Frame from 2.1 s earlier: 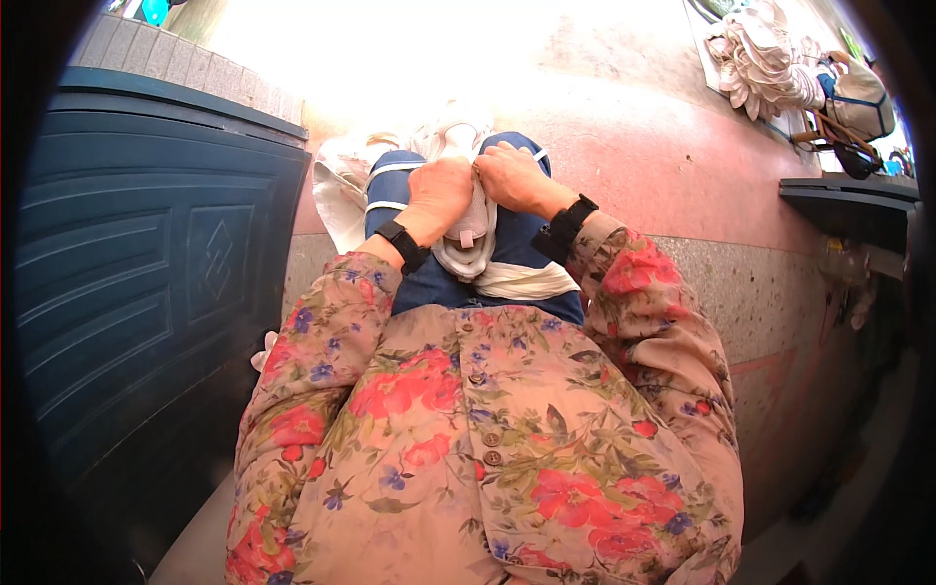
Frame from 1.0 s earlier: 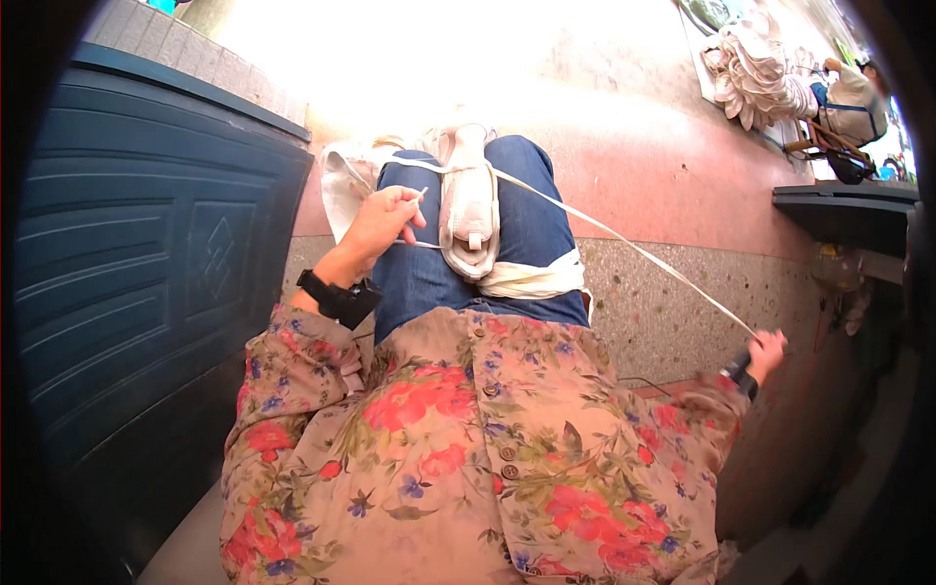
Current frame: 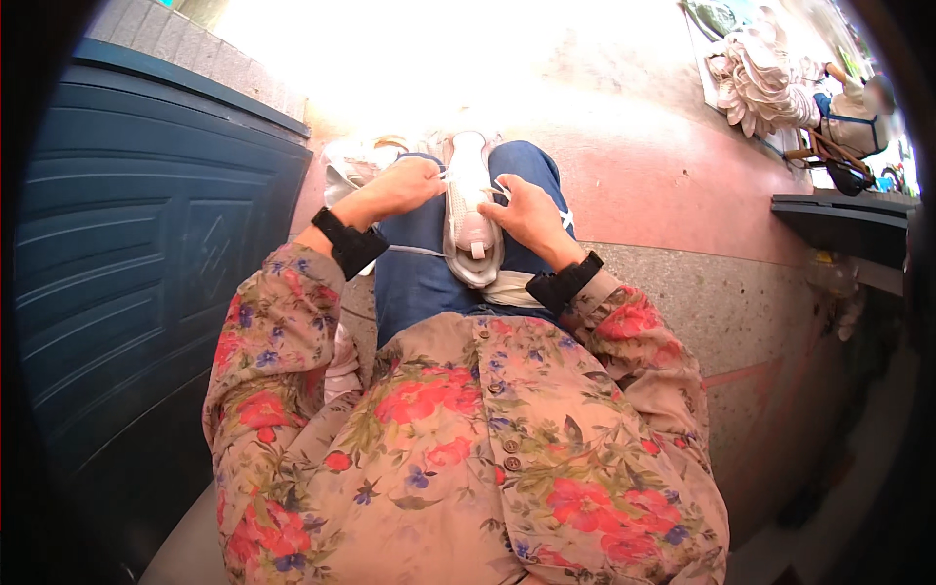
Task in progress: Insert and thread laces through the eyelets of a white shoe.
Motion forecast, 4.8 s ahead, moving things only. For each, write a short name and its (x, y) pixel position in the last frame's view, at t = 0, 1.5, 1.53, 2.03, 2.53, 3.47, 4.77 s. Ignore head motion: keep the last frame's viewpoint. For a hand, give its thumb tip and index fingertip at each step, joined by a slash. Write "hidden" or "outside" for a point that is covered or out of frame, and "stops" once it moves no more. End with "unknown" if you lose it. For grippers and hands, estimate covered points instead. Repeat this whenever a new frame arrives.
white shoelace: (468, 175) (460, 170) (461, 171) (465, 171) (464, 176) (466, 172) (500, 158)
left hand: (443, 184)/(427, 188) (448, 175)/(443, 175) (448, 174)/(444, 174) (460, 176)/(450, 174) (458, 190)/(458, 175) (519, 209)/(518, 210) (461, 164)/(463, 156)
right hand: (486, 203)/(501, 182) (466, 182)/(469, 183) (466, 182)/(469, 182) (478, 181)/(476, 179) (464, 185)/(471, 182) (523, 177)/(509, 187) unknown

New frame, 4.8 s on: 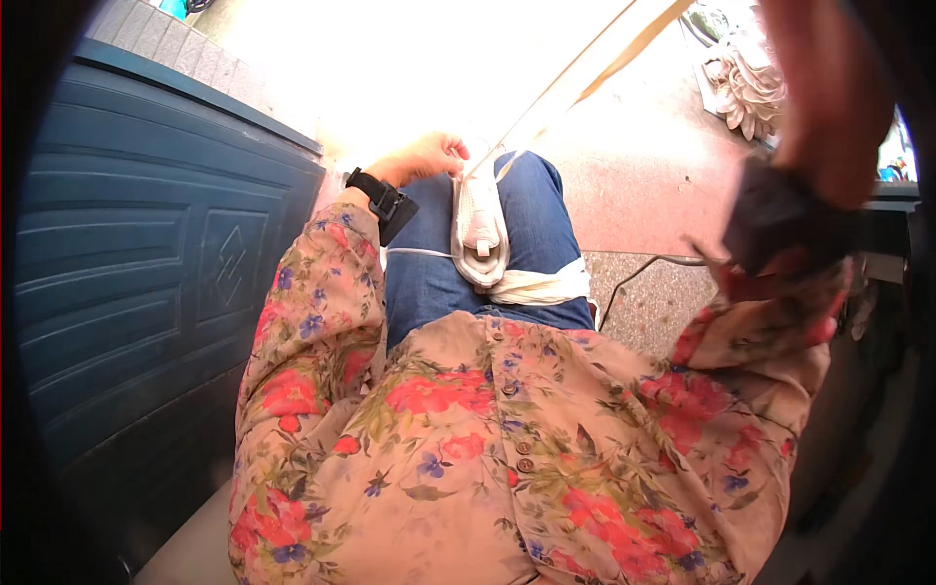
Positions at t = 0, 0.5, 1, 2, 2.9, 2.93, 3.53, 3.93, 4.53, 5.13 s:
white shoelace: (490, 152) (500, 148) (520, 166) (494, 181) (473, 158) (472, 158) (478, 158) (501, 149) stops
left hand: (464, 172)/(466, 165) (482, 162)/(485, 152) (486, 165)/(490, 159) (435, 173)/(436, 167) (453, 168)/(449, 172) (451, 176)/(447, 178) (459, 167)/(455, 166) (478, 172)/(478, 173) (481, 170)/(486, 164) (503, 135)/(513, 151)

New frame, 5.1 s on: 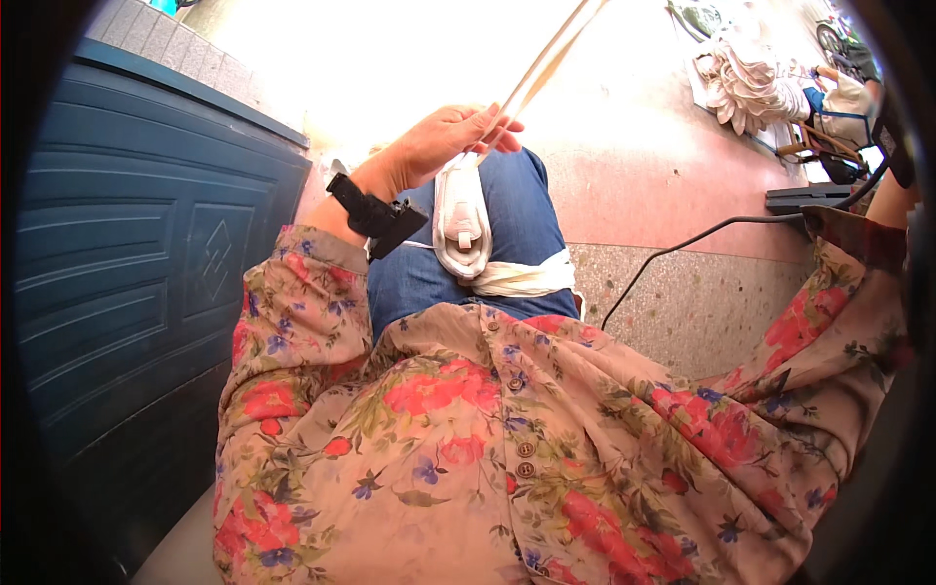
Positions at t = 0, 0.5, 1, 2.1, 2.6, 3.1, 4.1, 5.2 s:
white shoelace: (490, 135) (472, 228) (484, 223) (469, 220) (440, 164) (432, 172) (462, 167) (458, 165)
left hand: (499, 118)/(510, 137) (508, 290)/(504, 283) (467, 185)/(468, 182) (466, 173)/(468, 173) (398, 159)/(398, 156) (209, 125)/(201, 150) (433, 190)/(436, 195) (447, 193)/(430, 194)
right hand: (697, 61)/(685, 50) (510, 188)/(504, 197) (487, 239)/(484, 248) (439, 278)/(444, 278) (489, 286)/(475, 269) (845, 57)/(840, 65) (498, 182)/(498, 184) (483, 186)/(498, 184)

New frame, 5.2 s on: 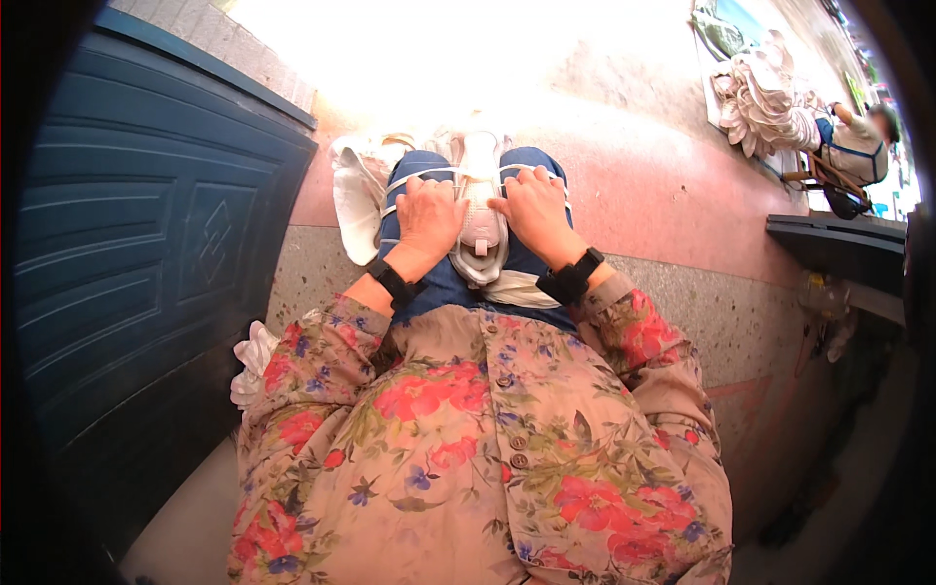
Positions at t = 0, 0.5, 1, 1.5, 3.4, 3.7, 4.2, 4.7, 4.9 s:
white shoelace: (477, 175) (483, 178) (512, 158) (505, 171) (468, 185) stops
left hand: (464, 202)/(448, 201) (463, 179)/(459, 175) (500, 164)/(502, 139) (503, 160)/(497, 142) (303, 96)/(304, 105) (217, 128)/(214, 144) (448, 192)/(449, 206) (444, 199)/(443, 204) (443, 200)/(439, 199)
right hand: (499, 199)/(513, 197) (513, 194)/(509, 187) (497, 203)/(495, 190) (622, 113)/(616, 106) (861, 130)/(861, 133) (707, 135)/(695, 138) (512, 182)/(513, 180) (513, 207)/(511, 206) (509, 202)/(507, 200)

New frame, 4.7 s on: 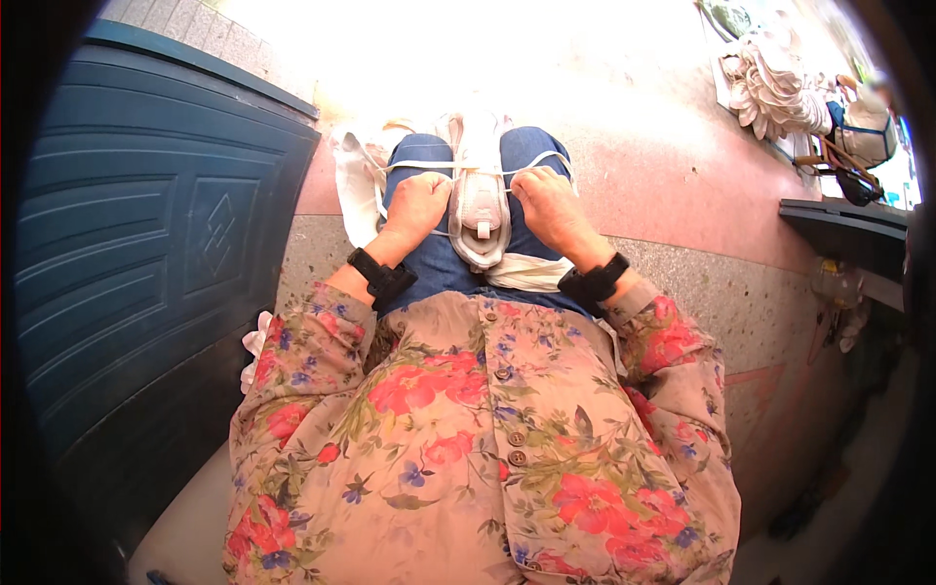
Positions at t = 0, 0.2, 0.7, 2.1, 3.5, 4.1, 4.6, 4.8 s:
left hand: (447, 182)/(447, 187) (445, 182)/(443, 182) (457, 179)/(446, 182) (476, 178)/(472, 172) (479, 185)/(478, 185) (473, 182)/(468, 164) (482, 182)/(477, 181) (480, 183)/(479, 176)
right hand: (519, 188)/(517, 187) (516, 182)/(514, 181) (512, 185)/(512, 184) (509, 183)/(508, 181) (501, 183)/(497, 163) (495, 179)/(496, 162) (498, 176)/(498, 161) (531, 166)/(531, 154)

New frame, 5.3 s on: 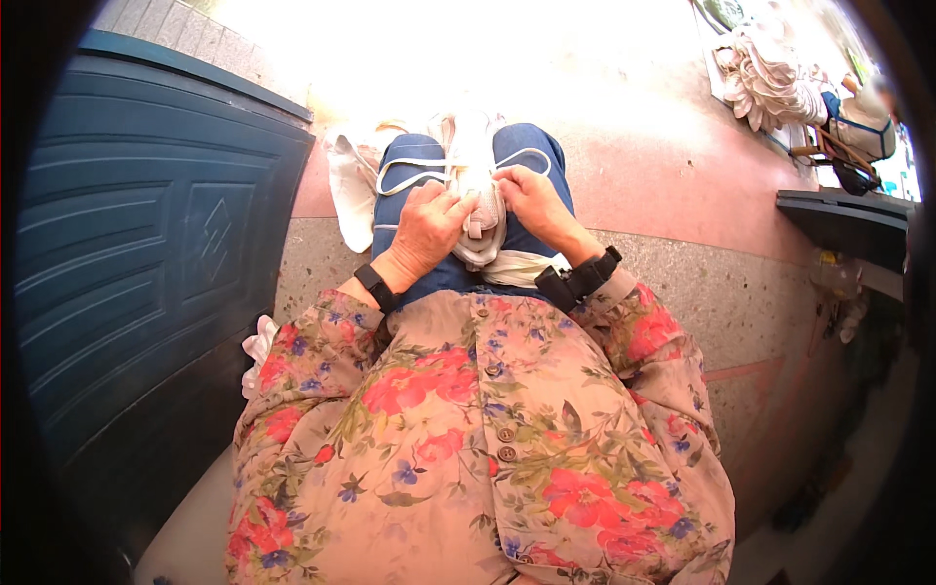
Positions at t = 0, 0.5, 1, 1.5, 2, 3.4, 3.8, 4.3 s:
left hand: (462, 211)/(473, 198) (465, 213)/(478, 200) (454, 180)/(456, 172) (409, 153)/(406, 151) (284, 157)/(288, 159) (438, 159)/(435, 157) (398, 140)/(395, 142) (413, 152)/(412, 158)
right hand: (505, 180)/(500, 185) (493, 185)/(493, 186) (491, 178)/(484, 168) (511, 161)/(500, 147) (525, 142)/(519, 134) (485, 187)/(487, 182) (597, 227)/(597, 234) (688, 239)/(681, 237)

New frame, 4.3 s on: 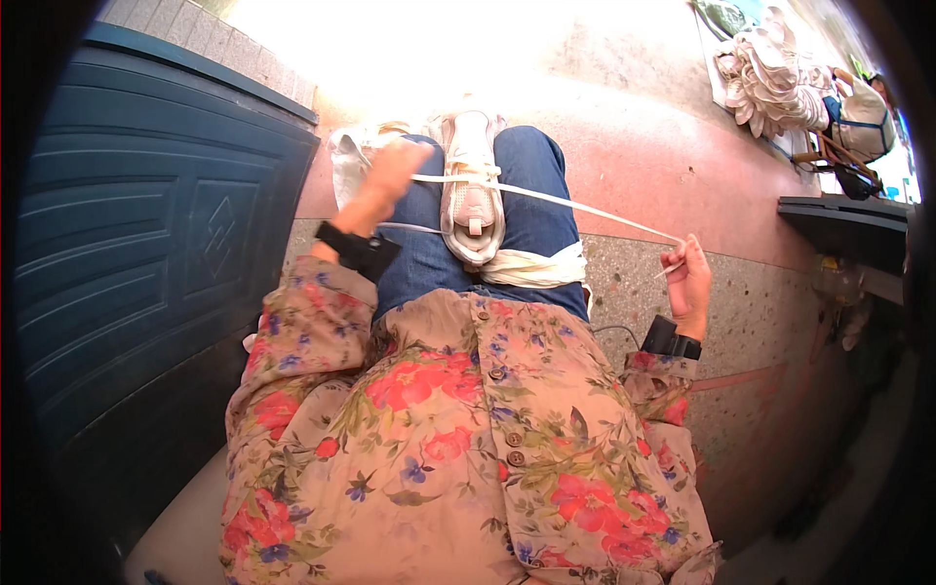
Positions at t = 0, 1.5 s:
left hand: (417, 150)/(416, 157) (475, 174)/(476, 169)
right hand: (692, 244)/(686, 241) (500, 176)/(504, 161)

